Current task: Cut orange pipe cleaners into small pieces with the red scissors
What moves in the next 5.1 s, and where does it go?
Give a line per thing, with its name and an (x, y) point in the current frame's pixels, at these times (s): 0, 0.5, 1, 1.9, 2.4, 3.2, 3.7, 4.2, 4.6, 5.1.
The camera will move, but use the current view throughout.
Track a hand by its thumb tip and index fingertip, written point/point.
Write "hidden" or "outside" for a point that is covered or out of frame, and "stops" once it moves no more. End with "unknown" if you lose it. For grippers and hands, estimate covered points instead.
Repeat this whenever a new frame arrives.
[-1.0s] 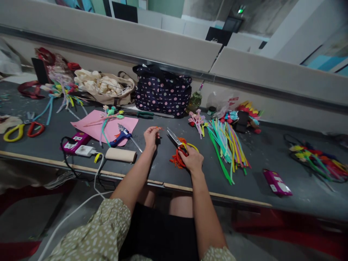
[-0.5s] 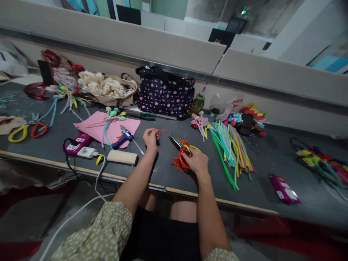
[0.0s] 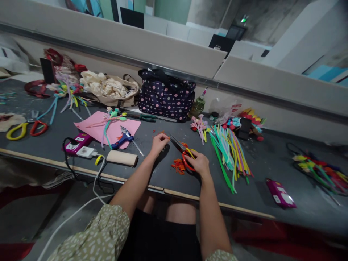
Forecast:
red and yellow scissors: (184, 152) (184, 149) (185, 149) (184, 149) (186, 150) (193, 153) (200, 156) (199, 156) (198, 156) (192, 156)
short orange pipe cleaner piece: hidden hidden hidden (160, 131) (164, 131) (155, 130) (190, 150) hidden hidden hidden
left hand: (169, 140)/(168, 140) (177, 148)/(176, 150) (170, 139)/(169, 136) (158, 130)/(159, 127) (165, 130)/(164, 127) (156, 130)/(156, 128) (189, 154)/(192, 151) (172, 137)/(175, 136) (170, 140)/(171, 139) (171, 139)/(169, 141)
right hand: (185, 155)/(187, 151) (185, 154)/(189, 148) (187, 154)/(191, 149) (186, 154)/(190, 149) (186, 153)/(191, 149) (193, 157)/(197, 153) (200, 160)/(202, 155) (200, 160)/(202, 155) (198, 160)/(201, 154) (191, 163)/(197, 156)

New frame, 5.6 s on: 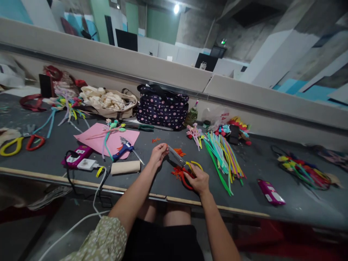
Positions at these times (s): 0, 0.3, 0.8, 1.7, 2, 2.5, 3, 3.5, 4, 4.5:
red and yellow scissors: (184, 165) (184, 164) (183, 164) (183, 164) (183, 164) (182, 164) (178, 157) stops
short orange pipe cleaner piece: (167, 149) (168, 148) (169, 150) (168, 149) (167, 149) (167, 149) (159, 145) stops
left hand: (168, 145)/(166, 146) (169, 146)/(167, 146) (170, 147)/(169, 147) (169, 147)/(168, 147) (169, 147)/(167, 147) (168, 146)/(166, 147) (160, 142)/(158, 144) stops
right hand: (185, 173)/(188, 163) (186, 172)/(188, 162) (185, 172)/(188, 163) (185, 172)/(187, 163) (184, 172)/(186, 164) (184, 172)/(185, 164) (179, 163)/(181, 154) (179, 165)/(181, 157) stops

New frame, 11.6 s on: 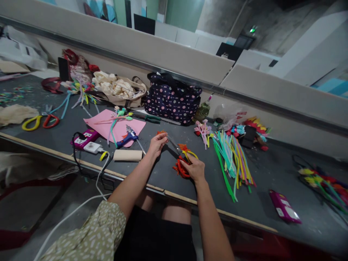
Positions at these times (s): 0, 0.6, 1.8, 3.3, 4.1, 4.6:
red and yellow scissors: (181, 154) (180, 153) (184, 152) (198, 148) (186, 153) (183, 153)
short orange pipe cleaner piece: hidden hidden hidden (178, 148) (169, 137) (167, 135)
left hand: (168, 138)/(166, 134) (168, 138)/(166, 135) (169, 138)/(167, 134) (180, 151)/(179, 151) (170, 136)/(168, 136) (168, 135)/(167, 134)
right hand: (181, 160)/(184, 153) (182, 160)/(184, 153) (185, 156)/(190, 150) (195, 152)/(198, 152) (186, 158)/(190, 151) (183, 160)/(186, 153)

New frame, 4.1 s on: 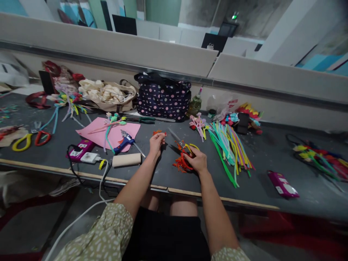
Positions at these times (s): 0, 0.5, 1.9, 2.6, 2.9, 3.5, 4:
short orange pipe cleaner piece: (165, 136) (162, 134) (164, 136) (164, 137) (164, 137) (162, 136) (155, 136)
left hand: (165, 135)/(164, 135) (164, 134)/(162, 133) (165, 136)/(163, 136) (166, 136)/(164, 136) (165, 136)/(164, 136) (163, 135)/(162, 135) (154, 134)/(152, 136)

